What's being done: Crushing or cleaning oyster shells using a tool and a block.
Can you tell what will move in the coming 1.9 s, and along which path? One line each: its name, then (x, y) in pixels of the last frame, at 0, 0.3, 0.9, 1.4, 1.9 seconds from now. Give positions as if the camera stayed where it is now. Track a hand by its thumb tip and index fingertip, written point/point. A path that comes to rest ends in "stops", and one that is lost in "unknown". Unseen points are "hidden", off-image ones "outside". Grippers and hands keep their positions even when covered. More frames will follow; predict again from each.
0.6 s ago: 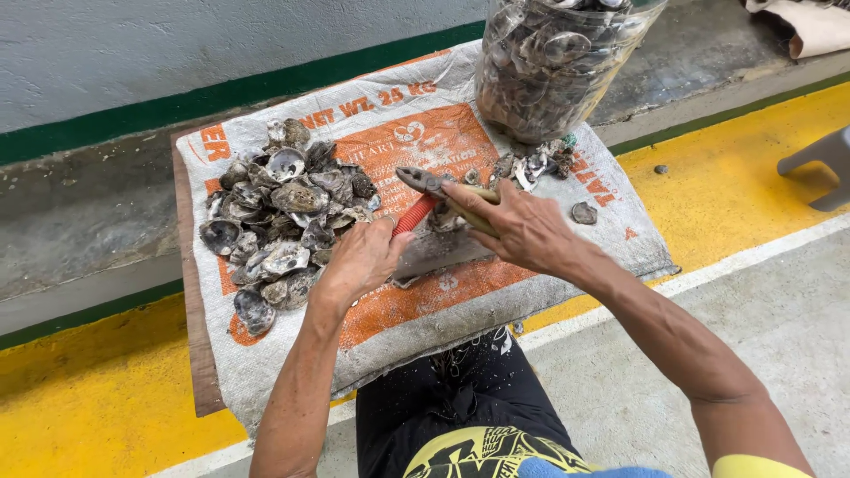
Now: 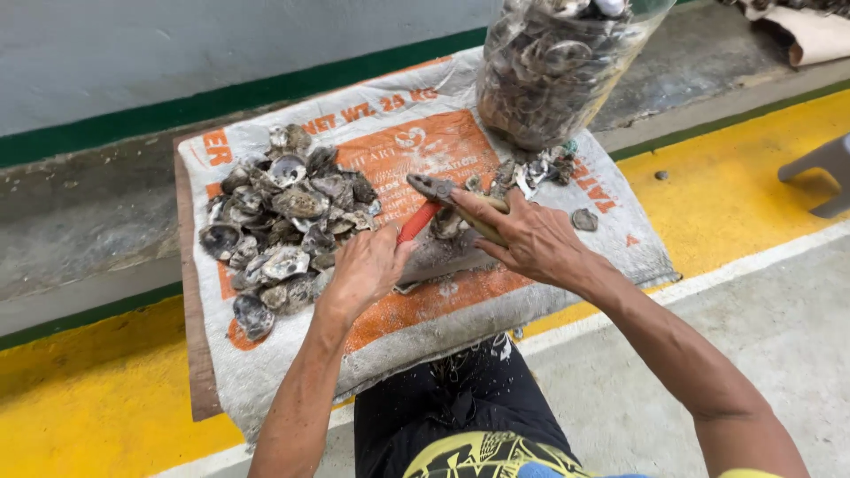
pliers with olive-yellow handles: (457, 202) (461, 202) (457, 206) (462, 216) (453, 226)
right hand: (476, 244)/(455, 191) (495, 243)/(464, 187) (483, 235)/(456, 188) (488, 244)/(470, 188) (456, 270)/(462, 209)

